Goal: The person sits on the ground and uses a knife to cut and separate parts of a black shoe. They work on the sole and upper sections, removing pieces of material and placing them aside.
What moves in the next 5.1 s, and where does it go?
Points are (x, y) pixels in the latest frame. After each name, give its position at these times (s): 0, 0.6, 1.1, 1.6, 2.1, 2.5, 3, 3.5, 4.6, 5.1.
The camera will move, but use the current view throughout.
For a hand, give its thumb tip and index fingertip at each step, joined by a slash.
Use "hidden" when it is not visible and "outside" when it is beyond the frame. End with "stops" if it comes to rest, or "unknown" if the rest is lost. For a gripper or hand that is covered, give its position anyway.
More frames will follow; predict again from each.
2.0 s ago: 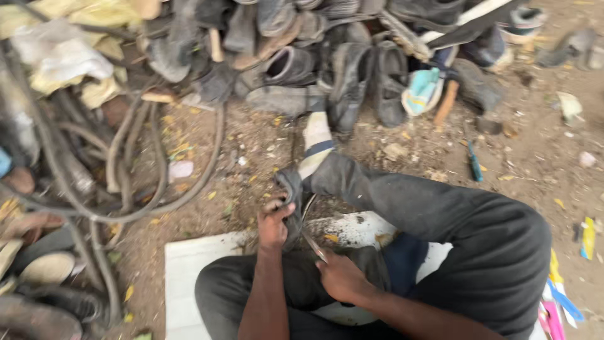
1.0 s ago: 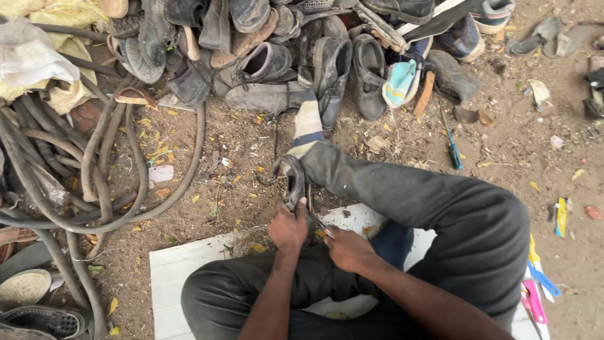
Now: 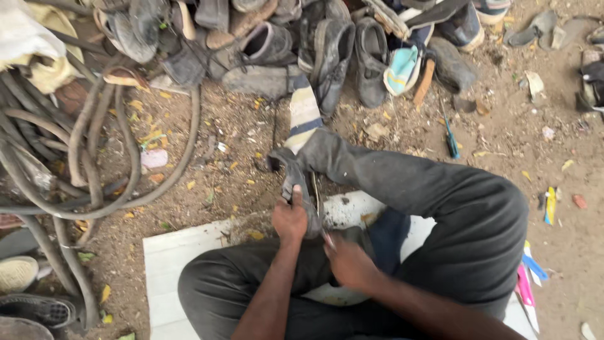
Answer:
knife: (327, 238) (332, 237) (326, 234) (322, 186) (320, 181) (319, 178) (319, 196) (320, 218) (347, 249) (324, 201)
dusty black shoe with white trim: (298, 189) (305, 190) (306, 195) (306, 204) (302, 212) (304, 215) (301, 221) (294, 243) (310, 306) (300, 213)
left hand: (301, 188)/(291, 204) (300, 186)/(302, 197) (283, 193)/(292, 194) (294, 181)/(288, 171) (286, 187)/(276, 177) (290, 190)/(278, 180) (288, 210)/(280, 207) (284, 253)/(283, 247) (296, 294)/(293, 296) (290, 196)/(278, 184)
right hand: (330, 251)/(331, 244) (329, 259)/(334, 251) (321, 243)/(327, 234) (332, 205)/(329, 188) (306, 189)/(303, 182) (312, 204)/(314, 203) (328, 227)/(325, 219) (350, 240)/(335, 220) (370, 263)/(354, 250) (342, 223)/(342, 212)

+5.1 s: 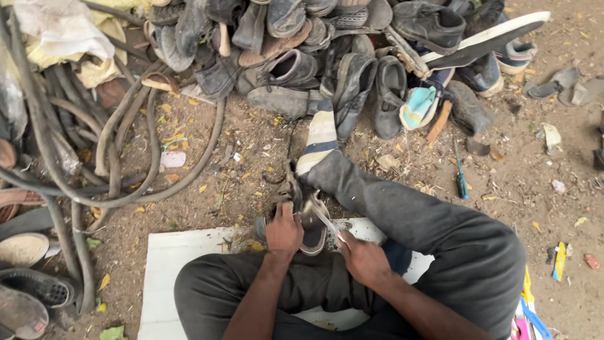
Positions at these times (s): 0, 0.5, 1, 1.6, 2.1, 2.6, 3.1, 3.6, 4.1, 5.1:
knife: (327, 223) (332, 237) (331, 239) (358, 204) (354, 58) (270, 230) (333, 195) (307, 214) (312, 226) (306, 241)
dusty black shoe with white trim: (302, 231) (264, 210) outside hidden hidden hidden hidden hidden hidden hidden
worn brown insole: (294, 192) (270, 185) outside hidden hidden hidden hidden hidden hidden hidden
black lace-up shoe: (352, 93) (352, 93) (352, 93) (352, 93) (350, 81) (282, 186) (285, 195) (298, 194) (300, 197) (301, 203)
left hand: (295, 213)/(285, 200) (266, 205)/(251, 202) (373, 162)/(363, 139) (230, 242)/(232, 234) (270, 208)/(268, 203) (186, 226)/(185, 222) (279, 219)/(269, 211) (292, 217)/(289, 208) (297, 224)/(297, 222) (297, 227)/(294, 222)
right hand: (342, 248)/(344, 236) (341, 255)/(342, 244) (335, 251)/(340, 242) (358, 226)/(361, 217) (345, 83)/(346, 77) (281, 226)/(273, 221) (336, 220)/(344, 221) (319, 230)/(325, 224) (323, 245)/(327, 235) (304, 244)/(306, 251)

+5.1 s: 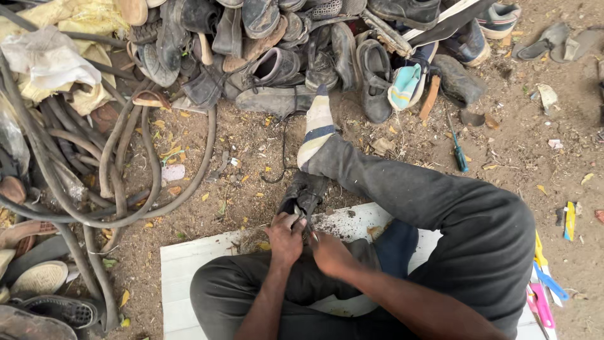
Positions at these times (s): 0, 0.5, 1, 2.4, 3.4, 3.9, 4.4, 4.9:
knife: (313, 234) (338, 251) (327, 246) (321, 220) (309, 230) (297, 238) (323, 233) (323, 212)
black lace-up shoe: (302, 198) (321, 198) (323, 202) (276, 219) (277, 216) (273, 212) (282, 201) (292, 210)
left hand: (302, 222)/(298, 218) (332, 218)/(333, 216) (329, 220)/(332, 218) (307, 200)/(305, 197) (294, 194)/(294, 200) (272, 200)/(268, 192) (276, 175)/(279, 178) (308, 201)/(301, 201)
right hand: (312, 238)/(315, 245) (336, 264)/(336, 259) (323, 269)/(323, 266) (319, 230)/(324, 231) (307, 241)/(310, 240) (300, 251)/(302, 254) (332, 248)/(337, 248) (325, 218)/(328, 217)

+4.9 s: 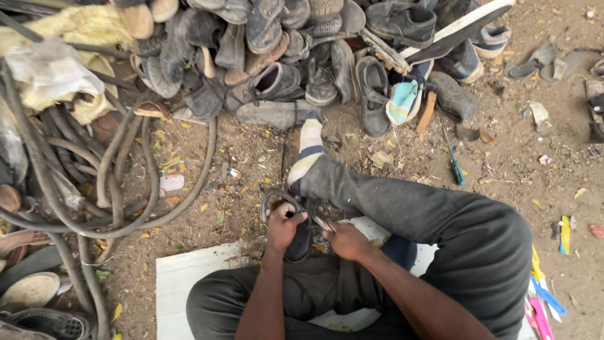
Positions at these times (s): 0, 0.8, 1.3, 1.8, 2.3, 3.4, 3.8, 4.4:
knife: (322, 224) (319, 244) (320, 263) (309, 268) (322, 227) (304, 246) (296, 254) (291, 256)
black lace-up shoe: (291, 222) (289, 220) (293, 218) (296, 217) (287, 226) (281, 242) (272, 265) (279, 295)
left hand: (306, 213)/(300, 213) (294, 214)/(288, 213) (287, 211)/(284, 209) (278, 207)/(282, 204) (274, 217)/(251, 202) (274, 222)/(268, 226) (281, 252)/(275, 260) (301, 301)/(295, 304)
right hand: (324, 230)/(327, 229) (323, 251)/(328, 252) (320, 275)/(325, 276) (304, 273)/(310, 274) (326, 255)/(326, 238) (306, 250)/(301, 233) (316, 271)/(308, 255) (321, 267)/(309, 257)

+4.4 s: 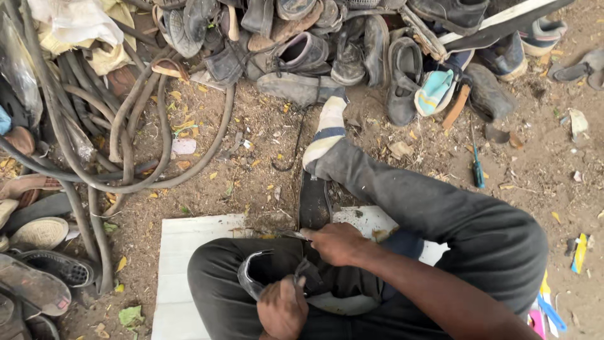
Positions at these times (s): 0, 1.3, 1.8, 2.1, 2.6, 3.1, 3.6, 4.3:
knife: (295, 235) (312, 201) (315, 210) (299, 195) (297, 211) (295, 229) (337, 226) (316, 221)
black lace-up shoe: (278, 271) (233, 183) stops
left hand: (300, 280)/(293, 282) (302, 198)/(301, 201) (290, 196)/(289, 196) (302, 203)/(301, 203) (288, 201)/(286, 199) (275, 226)/(273, 228) (295, 230)/(282, 221) (243, 176)/(237, 186)
right hand: (323, 250)/(312, 238) (323, 219)/(319, 199) (322, 223)/(320, 209) (316, 215)/(313, 198) (311, 229)/(308, 214) (320, 245)/(309, 235) (353, 244)/(347, 229) (329, 241)/(325, 223)

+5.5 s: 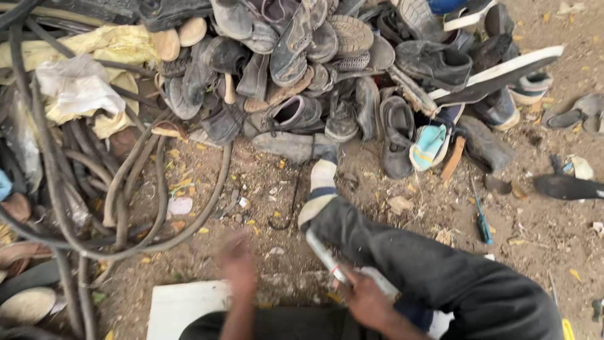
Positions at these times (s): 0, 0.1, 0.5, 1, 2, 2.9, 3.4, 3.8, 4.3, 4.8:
knife: (326, 258) (323, 269) (326, 271) (343, 260) (297, 253) (308, 270) (318, 299) (334, 305) (322, 292) (337, 291)
dusty grey lace-up shoe: (292, 146) (292, 146) (282, 158) (257, 241) (294, 234) (293, 236) (299, 240) (319, 246) (323, 246) (335, 244)
left hand: (247, 241)/(230, 229) (295, 191)/(287, 174) (280, 167)/(264, 165) (248, 254)/(239, 244) (290, 266)/(290, 258) (291, 263)/(289, 259) (304, 266)/(299, 260) (325, 265)/(327, 262) (333, 256)/(334, 253) (339, 262)/(333, 258)
right hand: (339, 285)/(341, 265) (335, 293)/(335, 270) (340, 294)/(336, 276) (348, 284)/(348, 266) (314, 276)/(317, 266) (315, 287)/(320, 280) (317, 306)/(320, 302) (329, 313)/(331, 316) (319, 298)/(316, 300) (329, 296)/(328, 307)

